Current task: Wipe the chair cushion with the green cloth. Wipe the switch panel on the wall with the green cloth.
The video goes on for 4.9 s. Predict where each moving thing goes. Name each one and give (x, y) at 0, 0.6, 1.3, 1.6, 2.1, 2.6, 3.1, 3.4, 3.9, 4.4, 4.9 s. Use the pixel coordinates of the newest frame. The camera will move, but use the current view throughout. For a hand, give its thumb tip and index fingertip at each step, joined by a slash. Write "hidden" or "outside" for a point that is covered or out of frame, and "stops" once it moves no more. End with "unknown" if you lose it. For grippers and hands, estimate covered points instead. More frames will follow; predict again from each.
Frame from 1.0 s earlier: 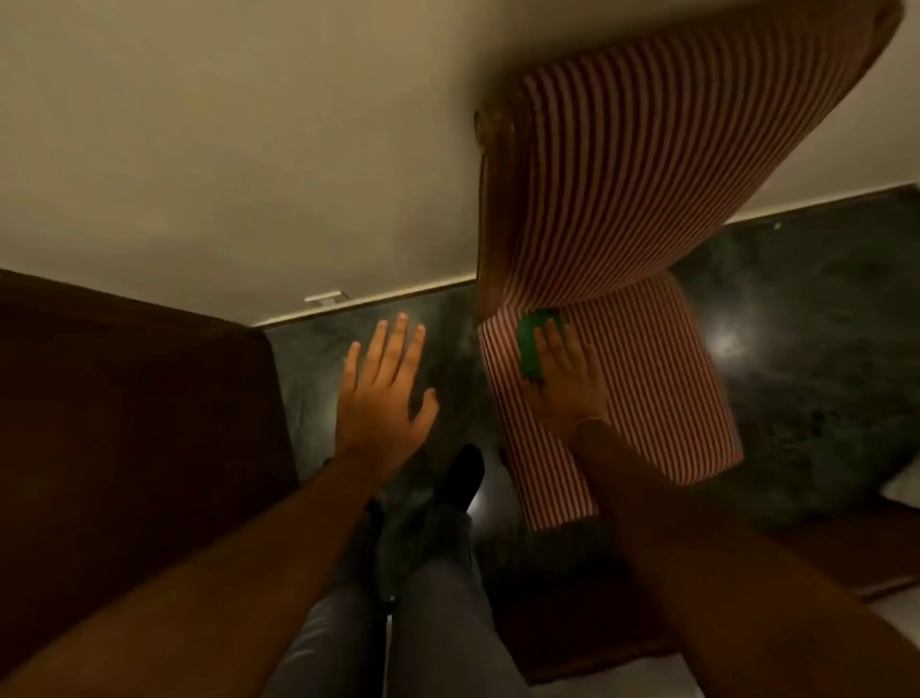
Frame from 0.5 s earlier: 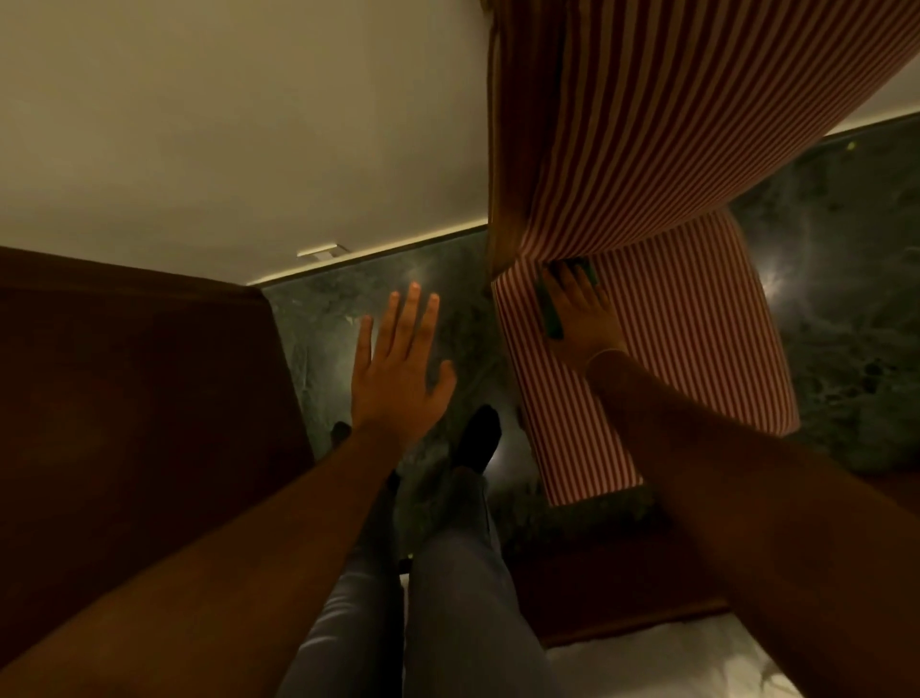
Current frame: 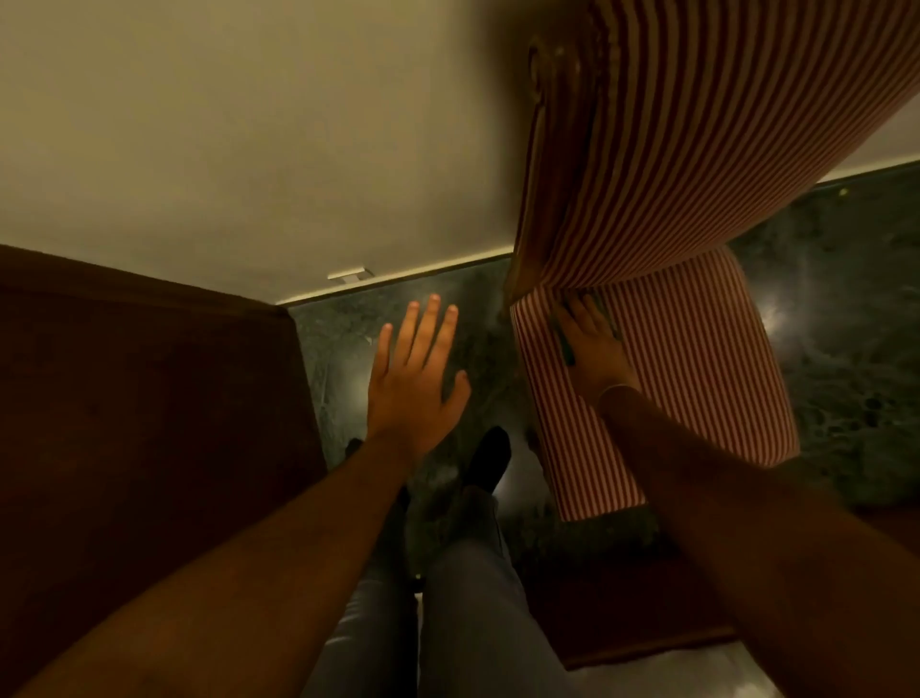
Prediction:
green cloth: (582, 325) (527, 238) hidden hidden hidden hidden hidden hidden hidden hidden hidden
left hand: (458, 368)/(440, 302) (253, 327)/(118, 172) unknown
right hand: (580, 355)/(560, 296) (513, 318)/(484, 165) unknown

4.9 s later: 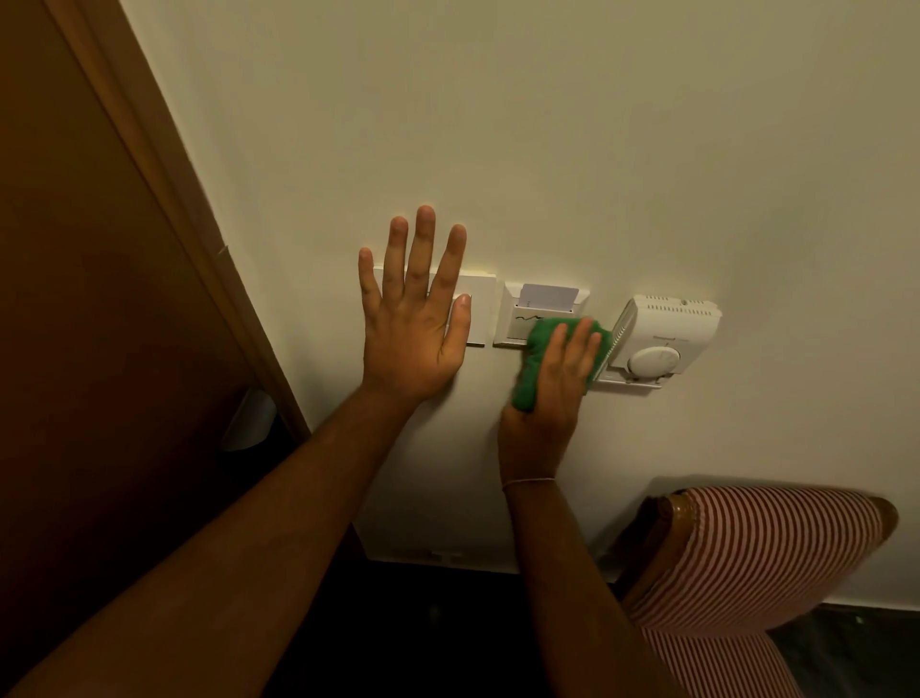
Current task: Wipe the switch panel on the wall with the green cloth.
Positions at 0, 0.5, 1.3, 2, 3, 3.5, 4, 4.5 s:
green cloth: (561, 358) (521, 349) (569, 351) (577, 354) (560, 377) (518, 354) (559, 356) (562, 388)
left hand: (462, 290)/(444, 222) (463, 295)/(443, 225) (465, 295)/(447, 226) (468, 296)/(448, 227) (466, 298)/(445, 229) (462, 300)/(447, 232) (464, 296)/(446, 227) (464, 343)/(441, 269)
right hand: (538, 380)/(579, 335) (502, 364)/(526, 322) (549, 377)/(586, 327) (556, 377)/(595, 329) (541, 395)/(571, 352) (494, 362)/(523, 326) (538, 378)/(566, 328) (535, 417)/(561, 357)

